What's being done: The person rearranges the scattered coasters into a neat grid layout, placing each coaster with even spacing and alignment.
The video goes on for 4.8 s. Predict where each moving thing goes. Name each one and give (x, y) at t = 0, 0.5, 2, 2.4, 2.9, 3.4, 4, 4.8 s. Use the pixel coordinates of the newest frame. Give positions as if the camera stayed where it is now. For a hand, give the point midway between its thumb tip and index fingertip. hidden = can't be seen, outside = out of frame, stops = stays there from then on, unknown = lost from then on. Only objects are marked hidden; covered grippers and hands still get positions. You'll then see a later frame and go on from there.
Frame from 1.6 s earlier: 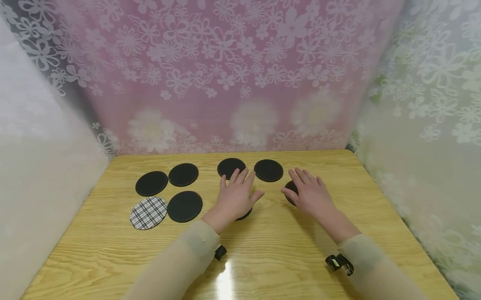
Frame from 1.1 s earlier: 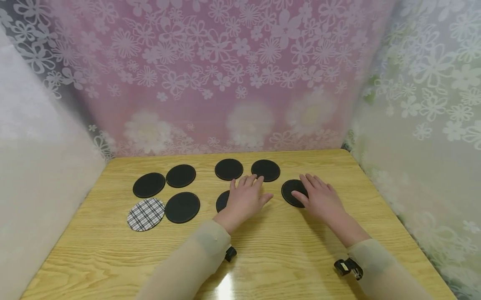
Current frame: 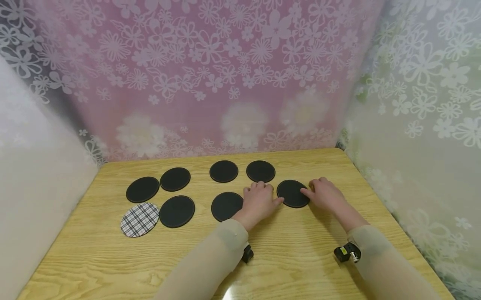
round black coaster: (293, 194) (293, 194) (284, 200) stops
left hand: (283, 195) (286, 195) (277, 199) (277, 199) (277, 199) (277, 199) (265, 183) (255, 174)
right hand: (311, 188) (310, 190) (300, 196) (300, 196) (300, 197) (301, 197) (294, 180) (282, 169)

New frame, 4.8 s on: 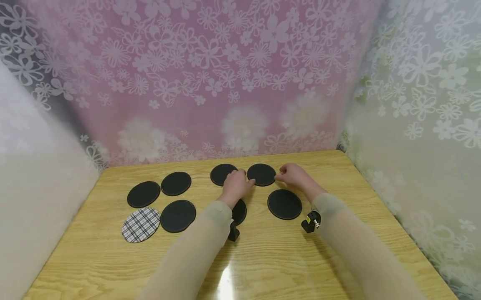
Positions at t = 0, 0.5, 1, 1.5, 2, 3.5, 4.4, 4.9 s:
round black coaster: (262, 174) (262, 175) (263, 175) (266, 172) (274, 174) (276, 178) stops
left hand: (255, 177) (257, 178) (257, 179) (260, 175) (268, 178) (271, 180) (257, 177) (235, 188)
right hand: (282, 172) (280, 173) (280, 174) (284, 169) (292, 171) (294, 176) (284, 177) (269, 188)

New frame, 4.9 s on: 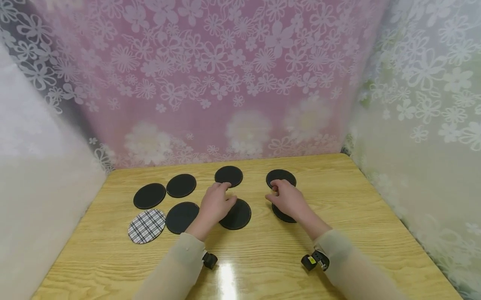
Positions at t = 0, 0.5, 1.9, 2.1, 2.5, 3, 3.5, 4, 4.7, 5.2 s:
round black coaster: (234, 214) (234, 214) (235, 213) (235, 214) (235, 214) (234, 214) (236, 211) (248, 204) (257, 205) (256, 205)
left hand: (239, 190) (228, 203) (227, 216) (227, 216) (227, 216) (227, 217) (229, 214) (241, 205) (249, 206) (248, 207)
right hand: (273, 191) (262, 202) (255, 215) (256, 217) (256, 217) (256, 218) (256, 210) (267, 199) (275, 200) (274, 202)

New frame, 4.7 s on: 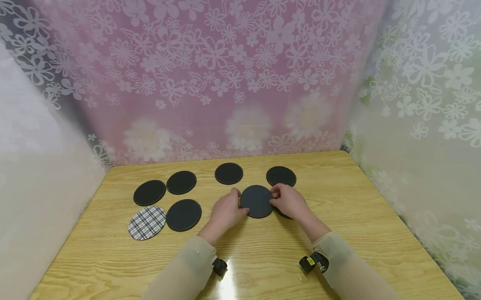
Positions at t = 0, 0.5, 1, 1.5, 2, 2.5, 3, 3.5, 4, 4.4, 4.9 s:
left hand: (250, 203) (249, 204) (249, 207) (249, 207) (249, 207) (246, 196) (235, 181) (228, 175) (224, 173) (225, 174) (224, 177)
right hand: (275, 197) (274, 199) (274, 199) (274, 201) (275, 201) (272, 191) (262, 176) (256, 171) (250, 171) stops

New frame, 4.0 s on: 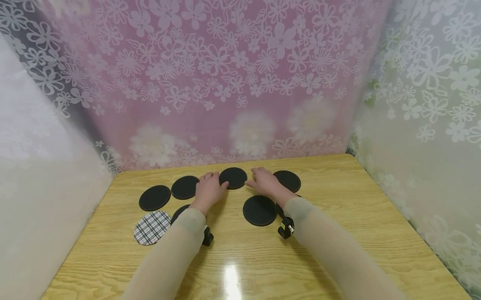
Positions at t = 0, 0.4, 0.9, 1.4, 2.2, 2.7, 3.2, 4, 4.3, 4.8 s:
round black coaster: (233, 178) (233, 178) (233, 178) (233, 178) (238, 176) (247, 179) (251, 181) (256, 184) stops
left hand: (228, 177) (228, 178) (228, 181) (228, 182) (232, 179) (241, 183) (246, 185) (250, 186) stops
right hand: (253, 175) (251, 177) (251, 177) (250, 177) (256, 173) (264, 176) (270, 183) (273, 182) stops

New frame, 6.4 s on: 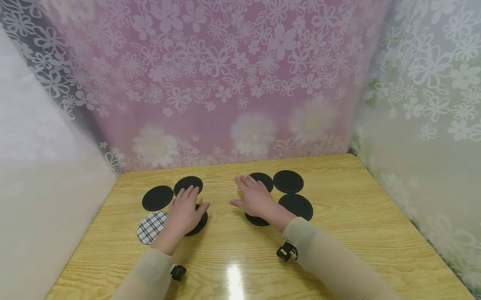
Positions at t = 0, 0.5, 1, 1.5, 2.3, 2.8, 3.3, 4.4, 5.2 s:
round black coaster: (190, 219) (190, 219) (190, 219) (190, 219) (190, 219) (193, 216) (207, 204) (226, 206) (227, 210)
left hand: (208, 195) (191, 206) (185, 218) (184, 222) (184, 226) (187, 223) (201, 209) (219, 212) (220, 216)
right hand: (238, 189) (219, 198) (209, 209) (208, 216) (210, 221) (213, 214) (226, 199) (244, 204) (246, 206)

